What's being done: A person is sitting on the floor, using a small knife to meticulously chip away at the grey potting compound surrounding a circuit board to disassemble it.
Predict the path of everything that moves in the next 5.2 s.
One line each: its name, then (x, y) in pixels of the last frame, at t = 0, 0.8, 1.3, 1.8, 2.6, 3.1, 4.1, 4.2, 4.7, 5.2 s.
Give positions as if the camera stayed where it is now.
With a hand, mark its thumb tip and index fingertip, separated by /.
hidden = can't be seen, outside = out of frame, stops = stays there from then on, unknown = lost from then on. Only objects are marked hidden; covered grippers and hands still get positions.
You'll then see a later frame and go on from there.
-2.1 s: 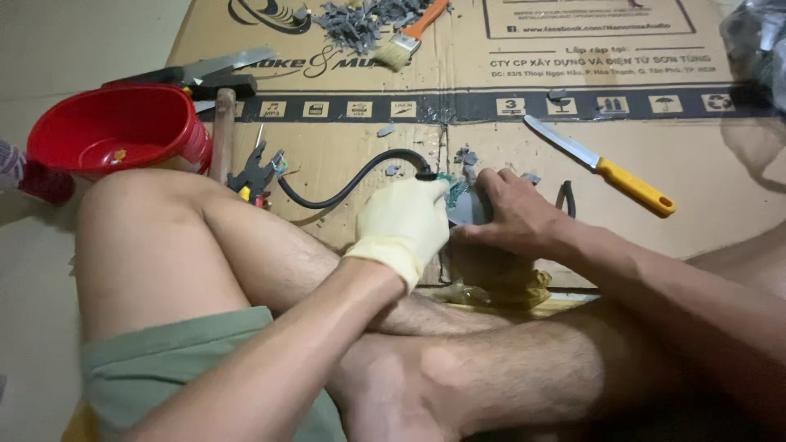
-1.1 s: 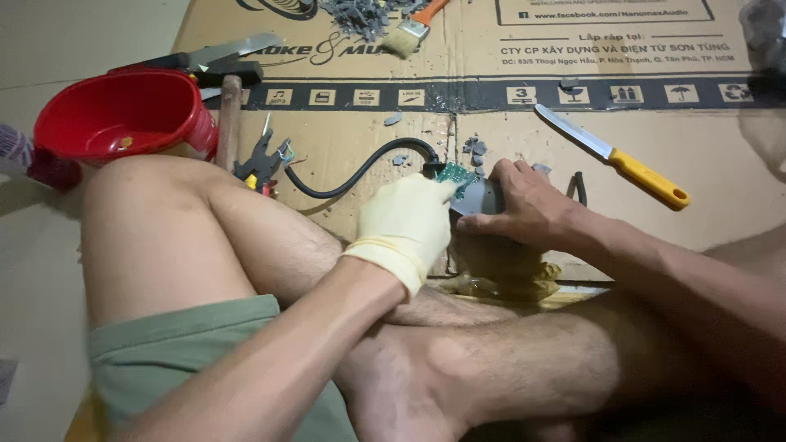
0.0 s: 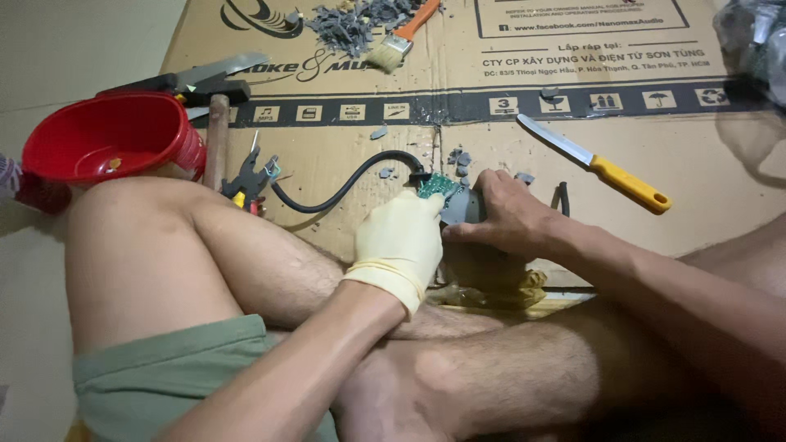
small thin-bladed knife: (440, 212) (437, 215) (439, 219) (425, 219) (426, 229) (430, 225) (422, 226) (423, 227) (424, 227) (426, 219)
left hand: (426, 218)/(443, 216) (428, 219)/(441, 221) (430, 232)/(440, 233) (415, 231)/(428, 234) (419, 235)/(433, 230) (420, 237)/(424, 247) (411, 232)/(428, 237) (414, 232)/(429, 237) (407, 247)/(414, 252) (421, 229)/(432, 225)

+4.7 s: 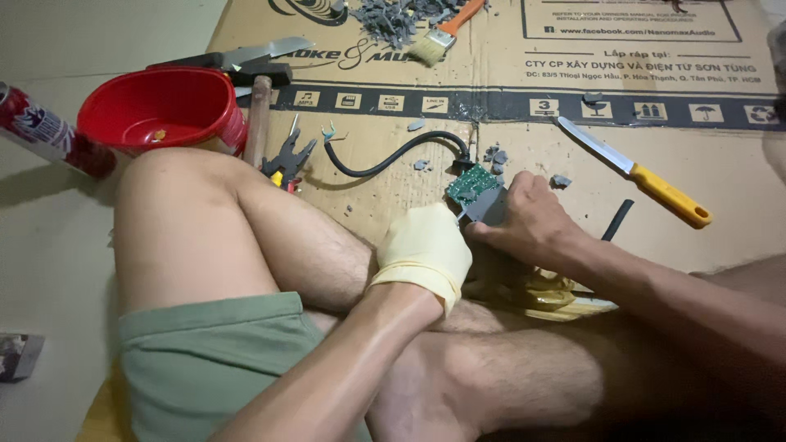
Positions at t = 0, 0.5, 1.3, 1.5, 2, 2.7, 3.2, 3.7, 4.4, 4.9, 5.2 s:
small thin-bladed knife: (459, 217) (460, 211) (454, 201) (454, 200) (456, 202) (463, 218) (471, 212) hidden hidden hidden hidden
left hand: (441, 236)/(446, 242) (456, 220)/(465, 218) (449, 200)/(456, 198) (448, 196)/(455, 193) (451, 201)/(454, 201) (457, 227)/(473, 218) (457, 225)/(470, 227) (459, 227)/(464, 221) (461, 212)/(465, 206) (462, 205)/(468, 204) (462, 200)/(471, 211)
right hand: (466, 229)/(514, 198) (463, 225)/(516, 197) (472, 181)/(497, 172) (498, 170)/(504, 169) (481, 168)/(492, 166) (496, 237)/(523, 204) (484, 231)/(518, 189) (491, 234)/(520, 195) (496, 232)/(521, 193) (487, 233)/(516, 193) (489, 231)/(518, 193)

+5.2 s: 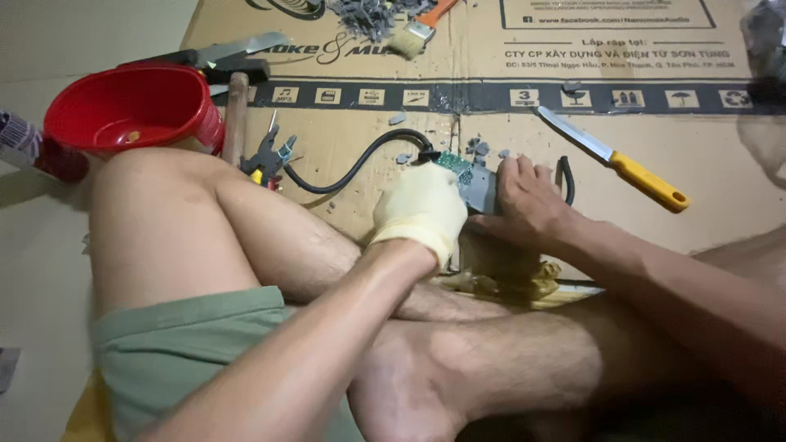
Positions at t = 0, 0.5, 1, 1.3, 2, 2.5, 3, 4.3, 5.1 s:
small thin-bladed knife: hidden (451, 205) hidden hidden hidden (447, 196) (450, 197) hidden (438, 192)
left hand: (443, 192)/(454, 202) (441, 211)/(454, 219) (440, 219)/(448, 227) (452, 220)/(458, 233) (439, 206)/(443, 205) (437, 208)/(445, 216) (429, 213)/(436, 224) (451, 197)/(456, 205) (432, 199)/(440, 192)
right hand: (473, 222)/(501, 183) (464, 215)/(501, 181) (469, 219)/(503, 181) (467, 222)/(506, 184) (460, 211)/(506, 182) (464, 209)/(501, 179) (465, 217)/(501, 179) (467, 218)/(500, 178) (458, 196)/(457, 171)

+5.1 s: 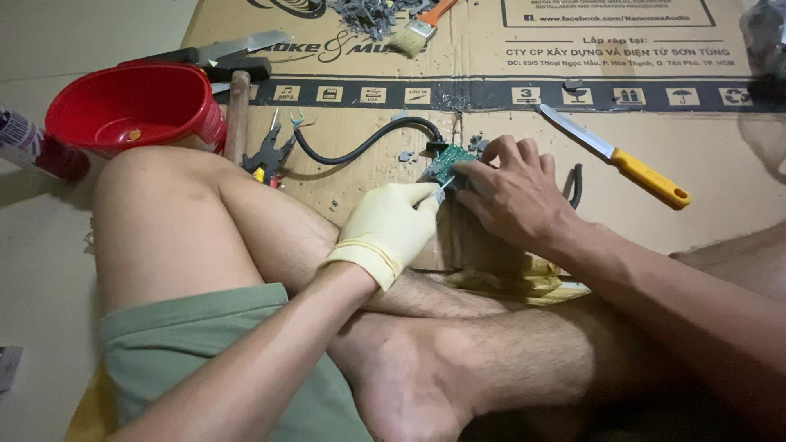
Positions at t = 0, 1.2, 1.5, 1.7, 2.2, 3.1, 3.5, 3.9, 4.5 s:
potted circuit board with black cables: (467, 174) (459, 178) (433, 168) (432, 170) (477, 183) (479, 184) (478, 184) (481, 185) (476, 193)
small thin-bladed knife: (441, 190) (433, 179) (421, 172) (419, 172) (449, 193) hidden hidden hidden (447, 173)
left hand: (435, 197)/(442, 190) (426, 186)/(435, 178) (419, 177)/(425, 169) (416, 176)/(423, 168) (435, 204)/(452, 185) (454, 202)/(459, 212) (458, 197)/(463, 204) (451, 195)/(454, 195) (445, 181)/(452, 171)
right hand: (461, 195)/(459, 170) (473, 174)/(474, 171) (438, 181)/(437, 173) (437, 181)/(437, 173) (490, 156)/(507, 146) (488, 225)/(507, 189) (484, 227)/(507, 191) (483, 225)/(509, 188) (479, 232)/(500, 185)

